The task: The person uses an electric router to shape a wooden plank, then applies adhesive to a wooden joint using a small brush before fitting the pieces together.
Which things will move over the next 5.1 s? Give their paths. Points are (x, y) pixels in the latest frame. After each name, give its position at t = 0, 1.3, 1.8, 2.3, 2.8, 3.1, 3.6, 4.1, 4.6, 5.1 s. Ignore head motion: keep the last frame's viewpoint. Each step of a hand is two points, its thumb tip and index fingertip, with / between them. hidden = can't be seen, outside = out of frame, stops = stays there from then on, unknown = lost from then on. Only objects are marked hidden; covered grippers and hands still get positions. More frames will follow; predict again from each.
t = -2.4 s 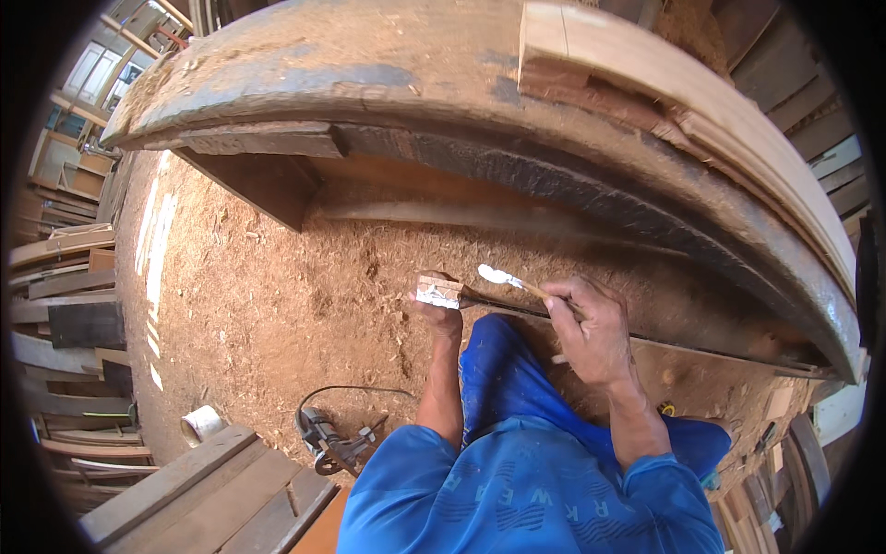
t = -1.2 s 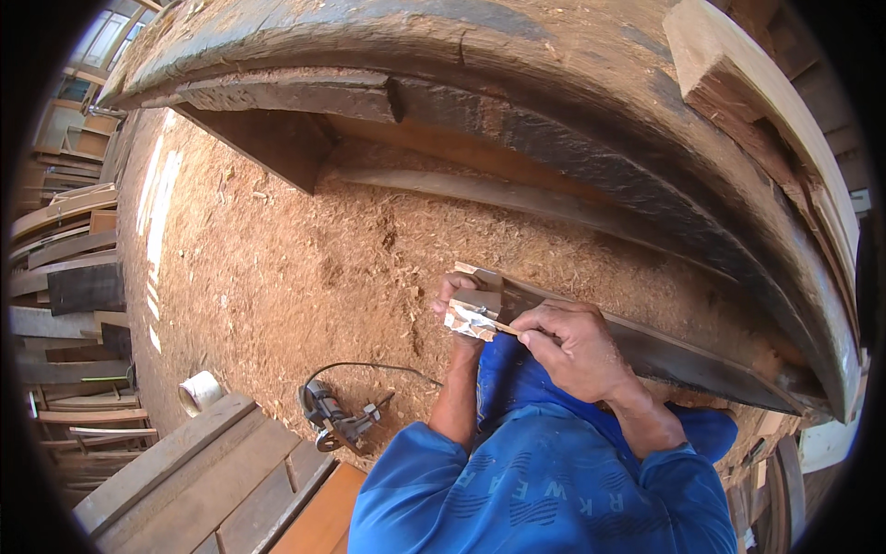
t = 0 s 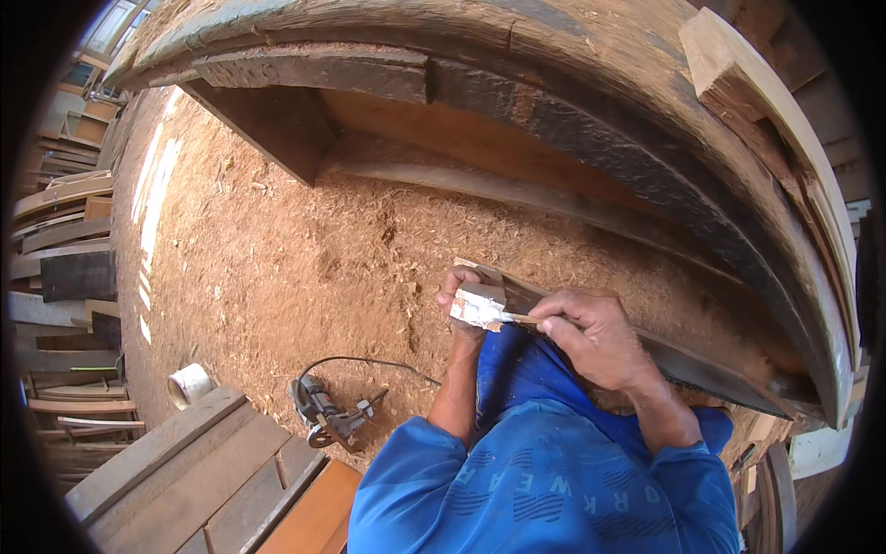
small wooden glue applicator stick: (515, 319) (522, 301) (484, 278) (492, 277) (525, 274) (558, 286) (511, 280) (509, 245) (499, 239) (555, 261)
wooden frame with dark glass pane: (658, 356) (627, 350) (603, 334) (603, 333) (619, 335) (617, 321) (636, 327) (616, 316) stops
left hand: (436, 297)/(473, 280) (442, 295)/(476, 282) (441, 298)/(482, 283) (445, 292)/(483, 282) (451, 277)/(485, 268) (456, 261)/(487, 252) (458, 250)/(487, 235) (459, 257)/(490, 255) (459, 260)/(494, 258) (461, 254)/(490, 246)
right hand: (551, 325)/(539, 315) (566, 298)/(554, 295) (518, 261)/(509, 260) (531, 269)/(521, 265) (563, 269)/(548, 266) (597, 292)/(588, 282) (536, 293)/(534, 283) (554, 241)/(542, 233) (543, 240)/(530, 231) (593, 274)/(584, 264)

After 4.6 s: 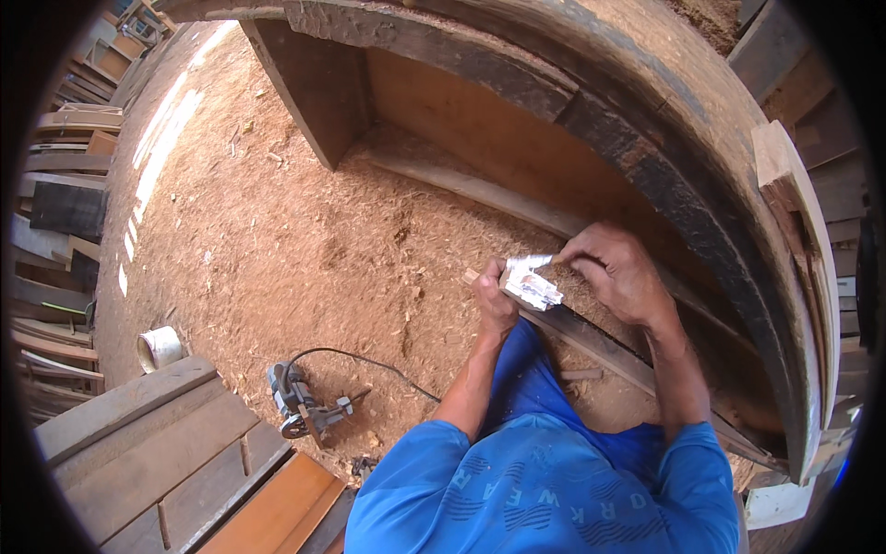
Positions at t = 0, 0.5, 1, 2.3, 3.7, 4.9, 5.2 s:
small wooden glue applicator stick: (540, 260) (588, 291) (582, 304) (590, 284) (676, 390) (693, 400) (686, 392)
wooden frame with dark glass pane: (616, 346) (616, 343) (642, 352) (627, 339) (618, 299) (648, 301) (648, 301)
left hand: (484, 273)/(512, 278) (488, 267)/(512, 265) (492, 252)/(516, 248) (490, 237)/(509, 228) (536, 272)/(521, 258) (798, 135)/(747, 96) (807, 156)/(755, 105)
right hand: (581, 269)/(571, 258) (619, 308)/(612, 298) (611, 323)/(607, 315) (618, 305)/(613, 296) (688, 408)/(685, 400) (697, 421)/(690, 421) (692, 413)/(685, 413)

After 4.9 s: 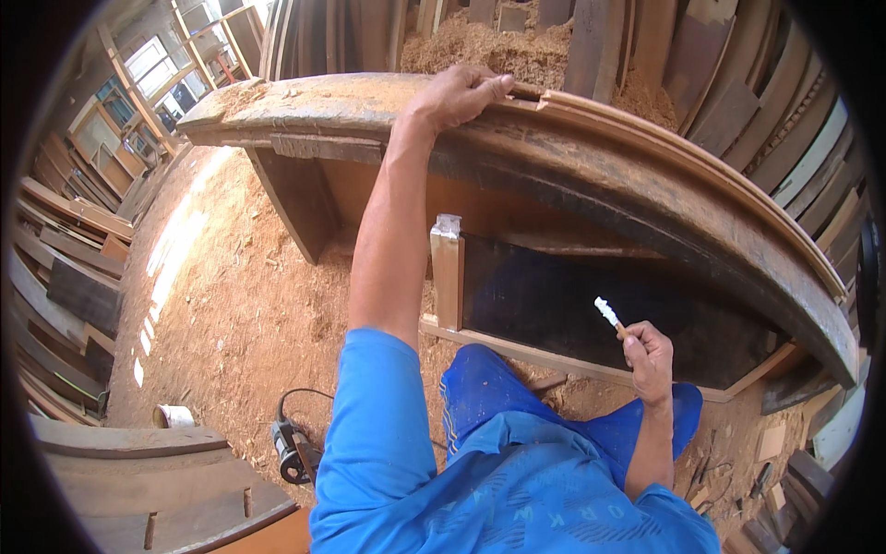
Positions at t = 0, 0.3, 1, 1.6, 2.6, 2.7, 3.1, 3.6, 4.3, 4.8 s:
small wooden glue applicator stick: (612, 320) (597, 313) (627, 318) (699, 390) outside outside outside outside outside (742, 536)
left hand: (512, 81)/(497, 90) (517, 85)/(502, 90) (468, 69)/(469, 64) (451, 70)/(454, 62) (548, 83)/(533, 56) (581, 77)/(566, 47) (789, 177)/(786, 141) (782, 224)/(782, 197) (770, 245)/(773, 212) (748, 245)/(760, 201)
right hand: (629, 337)/(624, 341) (616, 329)/(610, 334) (644, 341)/(638, 339) (702, 418)/(699, 413) outside outside outside outside outside (733, 545)/(735, 543)

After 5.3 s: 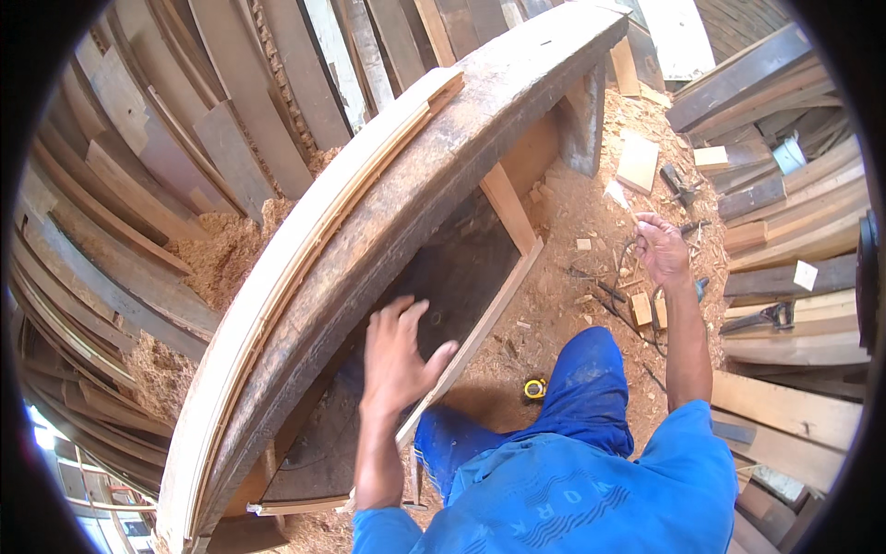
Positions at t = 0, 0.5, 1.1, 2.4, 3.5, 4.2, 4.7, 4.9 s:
small wooden glue applicator stick: (627, 208) (577, 171) (544, 175) (545, 187) (545, 171) (557, 181) (548, 174) (546, 186)
wooden frame with dark glass pane: (415, 332) (440, 318) (459, 328) stops
left hand: (447, 346)/(422, 305) (435, 267)/(406, 252) (470, 275)/(455, 262) (512, 243)/(503, 221) stops
right hand: (642, 225)/(639, 218) (595, 175)/(588, 174) (567, 173)/(560, 172) (565, 173)/(560, 172) (568, 161)/(564, 160) (579, 170)/(574, 168) (570, 162)/(564, 159) (570, 176)/(564, 174)

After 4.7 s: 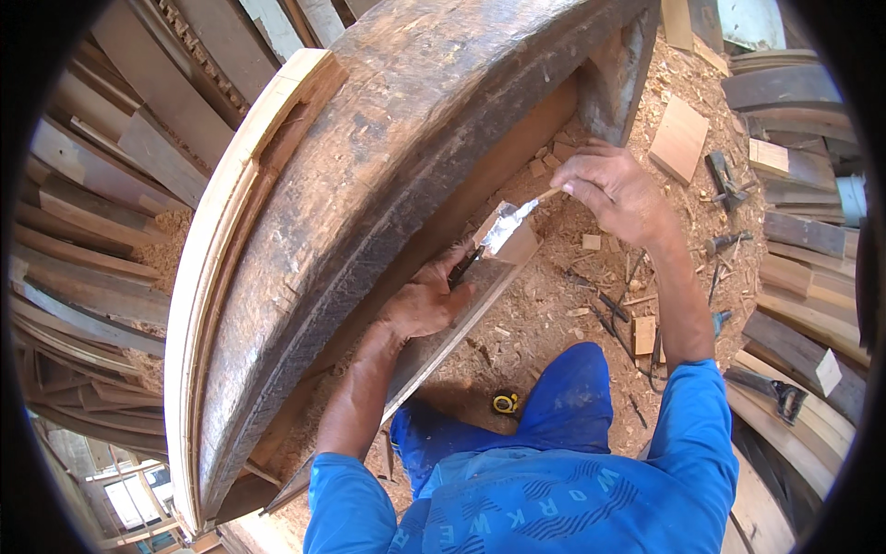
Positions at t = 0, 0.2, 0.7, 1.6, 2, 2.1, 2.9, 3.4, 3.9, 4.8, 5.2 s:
small wooden glue applicator stick: (534, 204) (528, 225) (540, 200) (534, 233) (535, 231) (535, 229) (535, 223) (547, 222) (531, 251) (554, 239) (510, 247)
wooden frame with dark glass pane: (413, 355) (412, 354) (420, 351) (508, 303) (516, 306) (518, 305) (513, 311) (503, 297) (479, 284) (415, 358) (408, 362)
left hand: (463, 286)/(459, 243) (468, 287)/(467, 247) (479, 288)/(481, 243) (498, 320)/(506, 262) (497, 322)/(498, 263) (496, 322)/(496, 263) (495, 325)/(496, 274) (495, 316)/(497, 264) (479, 299)/(492, 244) (475, 296)/(472, 251) (480, 291)/(478, 240)
right hand: (578, 186)/(568, 179) (572, 212)/(562, 206) (581, 190)/(571, 186) (566, 200)/(559, 202) (565, 192)/(552, 189) (576, 184)/(563, 182) (563, 200)/(557, 201) (585, 209)/(576, 202) (581, 248)/(577, 242) (597, 252)/(592, 246) (563, 272)/(557, 259)

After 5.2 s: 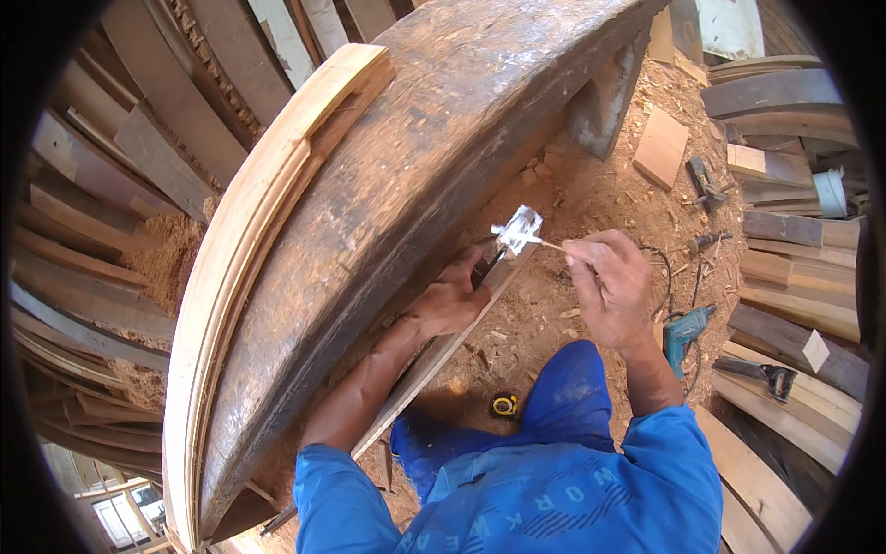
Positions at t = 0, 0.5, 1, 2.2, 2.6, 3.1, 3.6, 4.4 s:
small wooden glue applicator stick: (530, 240) (522, 256) (555, 243) (522, 255) (535, 237) (557, 199) (531, 232) (544, 205)
left hand: (491, 288)/(486, 241) (499, 280)/(486, 237) (514, 270)/(489, 241) (483, 277)/(480, 235) (481, 277)/(476, 233) (481, 280)/(480, 237) (477, 280)/(475, 235) (463, 270)/(449, 232)
right hand: (578, 260)/(574, 248) (555, 281)/(553, 266) (582, 278)/(575, 260) (555, 273)/(551, 259) (576, 254)/(572, 242) (592, 215)/(585, 210) (576, 228)/(569, 227) (576, 207)/(575, 201)

